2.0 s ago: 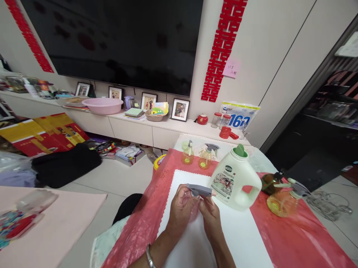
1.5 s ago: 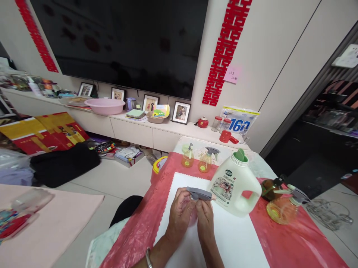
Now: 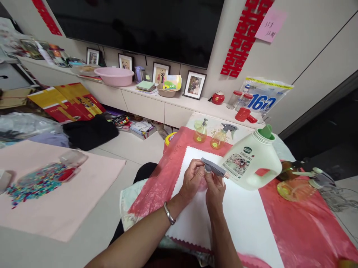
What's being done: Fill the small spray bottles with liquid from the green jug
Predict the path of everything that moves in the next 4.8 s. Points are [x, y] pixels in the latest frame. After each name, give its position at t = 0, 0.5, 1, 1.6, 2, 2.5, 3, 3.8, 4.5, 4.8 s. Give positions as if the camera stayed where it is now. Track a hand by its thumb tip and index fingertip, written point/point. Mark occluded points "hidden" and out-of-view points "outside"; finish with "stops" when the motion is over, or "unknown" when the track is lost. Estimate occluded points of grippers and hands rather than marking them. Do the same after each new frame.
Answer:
left hand: [205, 166]/[205, 166] [204, 165]/[205, 165] [206, 167]/[206, 165] [210, 172]/[208, 167] [208, 171]/[206, 164] stops

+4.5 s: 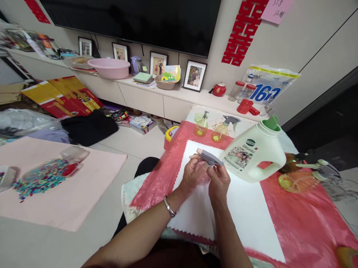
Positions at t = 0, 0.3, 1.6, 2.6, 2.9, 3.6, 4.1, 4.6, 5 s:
left hand: [208, 163]/[209, 161] [209, 163]/[209, 160] [206, 162]/[204, 159] [204, 161]/[203, 158] stops

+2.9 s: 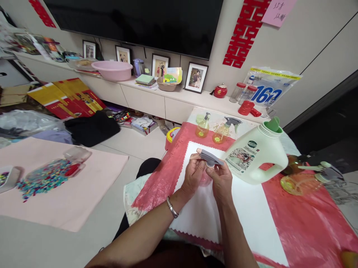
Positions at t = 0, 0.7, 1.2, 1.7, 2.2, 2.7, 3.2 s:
pink spray bottle with grey trigger head: [206, 172] [206, 171] [207, 172] [207, 170] [207, 170] [217, 171] [263, 197]
left hand: [205, 161]/[205, 158] [204, 160]/[205, 158] [204, 160]/[206, 158] [203, 160]/[206, 159] [204, 160]/[206, 160] [195, 168]/[197, 163] [196, 171]/[198, 164]
right hand: [206, 168]/[211, 159] [203, 167]/[210, 160] [207, 166]/[209, 161] [206, 166]/[209, 161] [205, 165]/[209, 161] [223, 166]/[225, 162] [287, 193]/[285, 188]

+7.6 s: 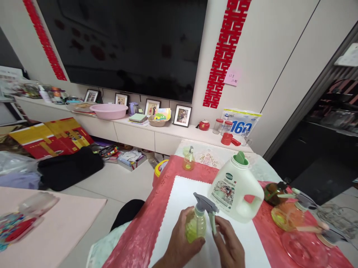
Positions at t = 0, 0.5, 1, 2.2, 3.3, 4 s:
right hand: [216, 231]/[214, 220] [194, 212]/[197, 204] [194, 208]/[192, 211] [199, 206]/[206, 189] [201, 207]/[201, 195] [197, 210]/[199, 196]

